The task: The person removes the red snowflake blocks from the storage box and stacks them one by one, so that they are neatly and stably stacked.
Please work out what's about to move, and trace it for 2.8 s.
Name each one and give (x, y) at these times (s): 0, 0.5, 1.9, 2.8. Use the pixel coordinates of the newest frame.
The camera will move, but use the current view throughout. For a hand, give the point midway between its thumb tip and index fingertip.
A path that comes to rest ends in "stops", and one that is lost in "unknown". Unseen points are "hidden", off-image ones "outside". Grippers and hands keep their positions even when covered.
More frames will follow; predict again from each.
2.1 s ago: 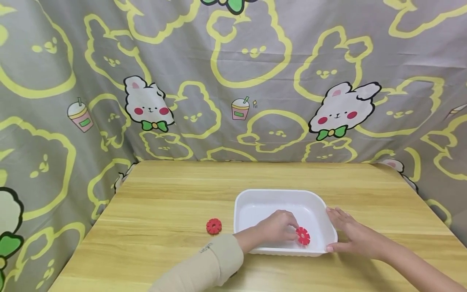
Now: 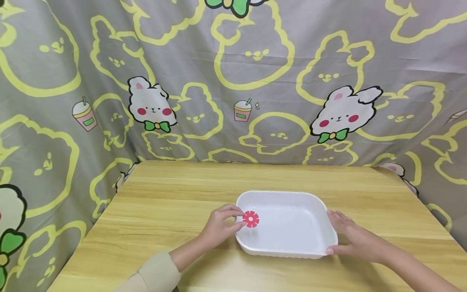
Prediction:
red snowflake block: (250, 219) (235, 219) (214, 226) hidden
left hand: (246, 222) (229, 223) (208, 231) unknown

